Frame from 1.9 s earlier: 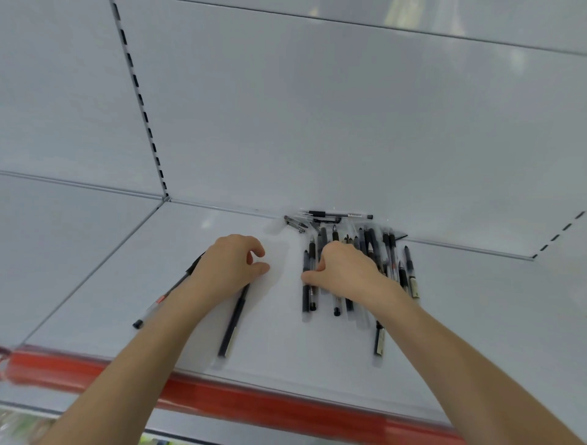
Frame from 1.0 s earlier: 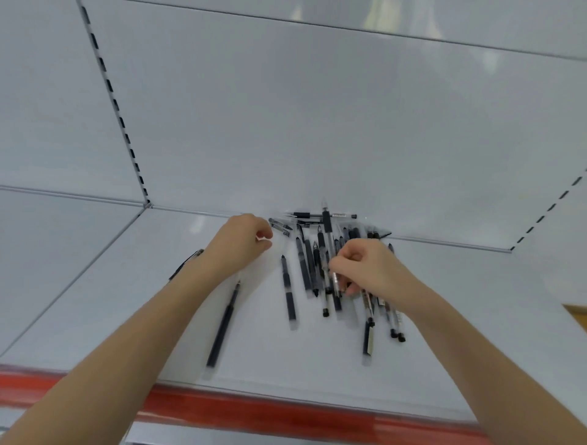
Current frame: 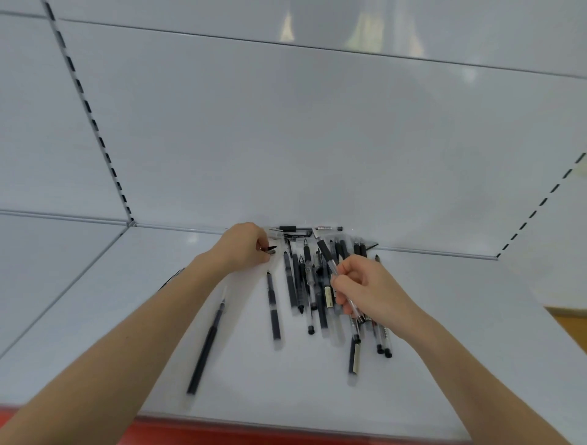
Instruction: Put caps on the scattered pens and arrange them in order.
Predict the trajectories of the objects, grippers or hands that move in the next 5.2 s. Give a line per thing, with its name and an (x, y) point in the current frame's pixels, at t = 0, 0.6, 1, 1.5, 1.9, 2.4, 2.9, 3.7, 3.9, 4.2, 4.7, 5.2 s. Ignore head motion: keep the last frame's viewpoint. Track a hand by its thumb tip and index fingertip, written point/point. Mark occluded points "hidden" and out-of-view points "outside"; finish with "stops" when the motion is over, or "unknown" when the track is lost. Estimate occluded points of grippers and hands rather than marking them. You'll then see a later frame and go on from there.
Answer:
clear gel pen with black grip: (338, 280) (345, 245) (328, 263) (312, 261) (237, 290) (164, 351) (183, 307) stops
clear pen cap with black clip: (269, 249) (285, 216) (271, 223) (283, 210) (236, 226) (215, 260) (198, 287) hidden hidden hidden hidden hidden
dark rollerball pen with label: (273, 306) (273, 306) (273, 306) (273, 306) (273, 306) (278, 305) (344, 278) (332, 264) (331, 265) (326, 268) (330, 268) (321, 281)
left hand: (268, 249)/(266, 244) (287, 223)/(281, 214) (269, 209)/(272, 198) (285, 203)/(277, 198) (242, 218)/(239, 215) (222, 270)/(220, 263) (272, 257)/(270, 249) (278, 228)/(293, 210) (281, 230)/(294, 213) (274, 220)/(289, 206) (278, 225)/(288, 227) (272, 220)/(276, 210)
right hand: (332, 278)/(332, 280) (343, 248)/(340, 261) (326, 262)/(324, 279) (313, 254)/(312, 277) (281, 269)/(284, 292) (281, 308)/(295, 315) (338, 277)/(341, 285) (330, 264)/(331, 280) (330, 265)/(330, 279) (324, 271)/(324, 289) (329, 269)/(332, 290) (323, 274)/(320, 308)

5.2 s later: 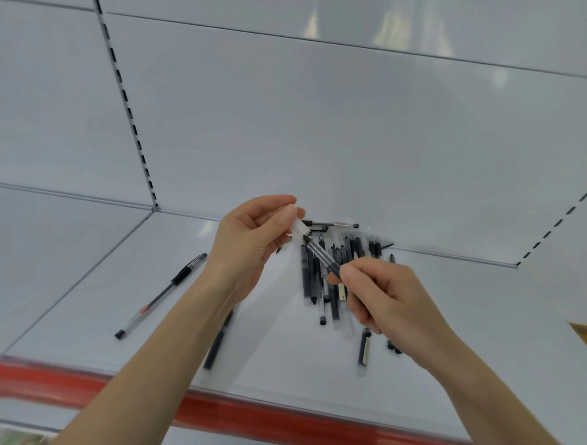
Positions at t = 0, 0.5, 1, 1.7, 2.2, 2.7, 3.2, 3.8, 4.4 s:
dark rollerball pen with label: (338, 271) (343, 262) (335, 254) (322, 262) (279, 286) (235, 344) stops
frosted pen cap: (297, 226) (289, 212) (297, 225) (301, 222) (279, 240) (259, 273) (243, 301) stops
dark rollerball pen with label: hidden hidden hidden hidden hidden hidden (322, 267) (368, 276) (350, 257)
left hand: (293, 209)/(297, 200) (286, 206)/(279, 211) (300, 211)/(309, 211) (296, 211)/(294, 209) (282, 228)/(283, 223) (261, 280)/(256, 267) (262, 256)/(259, 254) (265, 245)/(258, 232) (283, 205)/(288, 201)
right hand: (340, 264)/(335, 296) (343, 257)/(351, 298) (336, 254)/(333, 283) (323, 256)/(316, 288) (322, 260)/(320, 278) (294, 272)/(319, 277) (321, 261)/(338, 277) (361, 276)/(366, 281) (347, 260)/(339, 250)

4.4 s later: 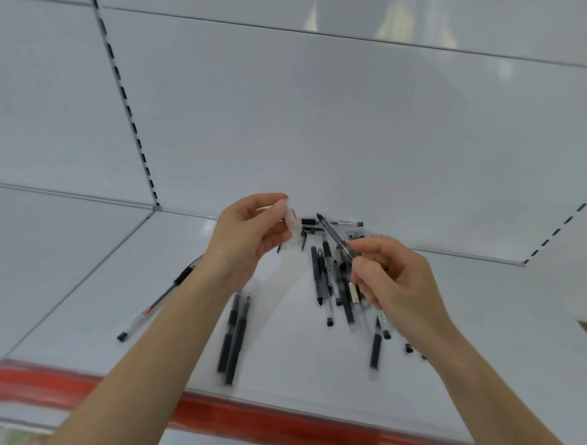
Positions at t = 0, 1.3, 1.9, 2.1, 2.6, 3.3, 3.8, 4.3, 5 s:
dark rollerball pen with label: (354, 257) (267, 328) (250, 344) stops
frosted pen cap: (291, 218) (273, 279) (257, 303) stops
clear gel pen with black grip: (328, 284) (328, 284) (328, 284) (322, 289) (363, 272) (331, 272) (339, 266) (283, 335) (261, 341)
clear pen cap with black clip: (281, 242) (281, 242) (281, 242) (281, 242) (284, 234) (294, 227) (312, 221) (280, 279) (271, 289)
dark rollerball pen with label: (316, 275) (316, 275) (316, 275) (316, 275) (316, 275) (316, 275) (316, 275) (316, 275) (295, 300)
left hand: (284, 203)/(289, 199) (279, 263)/(282, 262) (268, 261)/(264, 255) (271, 238)/(268, 237) (281, 234)/(288, 226) (287, 203)/(285, 200) (313, 211)/(306, 204) (287, 265)/(286, 263) (246, 237)/(248, 238)
right hand: (351, 259)/(342, 249) (331, 258)/(333, 265) (306, 297)/(321, 291) (314, 293)/(329, 292) (356, 282)/(353, 267) (329, 272)/(327, 298) (335, 265)/(333, 290) (326, 264)/(327, 273) (303, 291)/(295, 284)

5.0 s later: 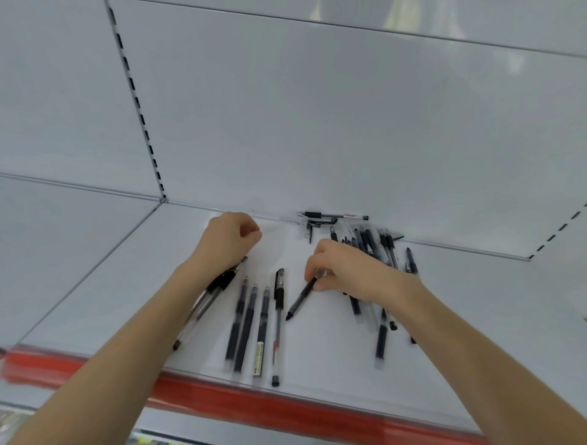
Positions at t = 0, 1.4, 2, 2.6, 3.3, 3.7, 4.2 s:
dark rollerball pen with label: (307, 290) (348, 237) (345, 256) (352, 263) (286, 334) stops
frosted pen cap: hidden (279, 193) (297, 208) (321, 226) (292, 295) stops
clear gel pen with black grip: hidden hidden hidden hidden (345, 262) (345, 263) (394, 269)
left hand: (255, 229)/(257, 230) (276, 191)/(288, 176) (291, 190)/(288, 189) (314, 213)/(313, 206) (304, 272)/(303, 263) (296, 264)/(296, 260) (346, 274)/(329, 262)
right hand: (312, 283)/(304, 277) (349, 239)/(347, 256) (350, 254)/(349, 280) (353, 260)/(352, 285) (342, 246)/(345, 255) (338, 247)/(347, 260) (385, 254)/(384, 255)

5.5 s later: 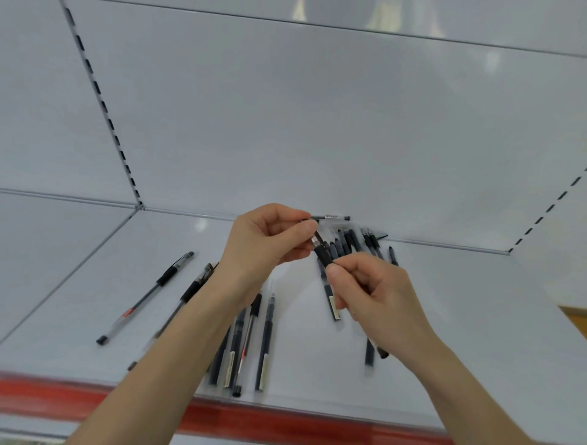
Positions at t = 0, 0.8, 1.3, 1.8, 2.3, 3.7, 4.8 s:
clear gel pen with black grip: (347, 289) (285, 349) stops
clear pen cap with black clip: (316, 239) (278, 294) stops
dark rollerball pen with label: (328, 290) (325, 290) (352, 269) (354, 257) (341, 251) (310, 325) (296, 340)
frosted pen cap: hidden hidden hidden (296, 220) (296, 220) (299, 282) (291, 300)
left hand: (313, 226)/(311, 221) (291, 272)/(284, 267) (282, 228)/(276, 229) (296, 225)/(297, 221) (294, 224)/(304, 214) (306, 264)/(297, 259) (296, 229)/(289, 234)
right hand: (326, 268)/(325, 285) (319, 278)/(328, 278) (343, 263)/(347, 263) (348, 256)/(348, 255) (338, 250)/(334, 260) (346, 264)/(349, 269) (350, 275)/(359, 284)

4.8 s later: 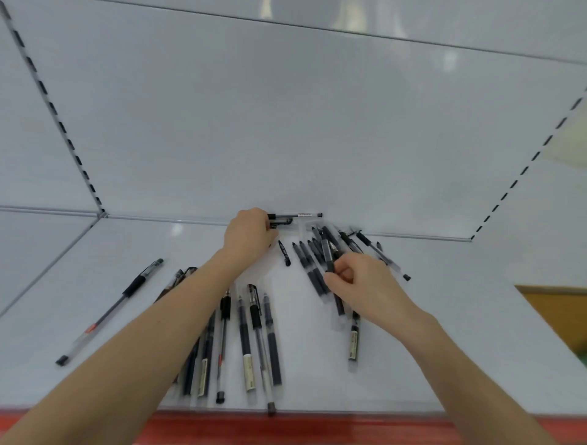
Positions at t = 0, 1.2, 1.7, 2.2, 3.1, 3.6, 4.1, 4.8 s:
dark rollerball pen with label: (333, 275) (331, 277) (335, 239) (310, 265) (256, 304) (241, 331) stops
frosted pen cap: hidden hidden (272, 212) (263, 221) (248, 255) (233, 292) stops
dark rollerball pen with label: hidden hidden hidden hidden (318, 266) (309, 276) (329, 263) (331, 263)
left hand: (271, 229)/(265, 233) (256, 230)/(253, 225) (278, 211)/(291, 199) (268, 212)/(275, 199) (253, 246)/(252, 240) (244, 264)/(239, 254) (266, 239)/(265, 235) (294, 253)/(286, 248)
right hand: (325, 271)/(335, 279) (324, 275)/(329, 280) (333, 242)/(326, 250) (311, 270)/(306, 285) (318, 257)/(320, 267) (307, 268)/(319, 274) (326, 262)/(328, 271) (326, 266)/(329, 266)

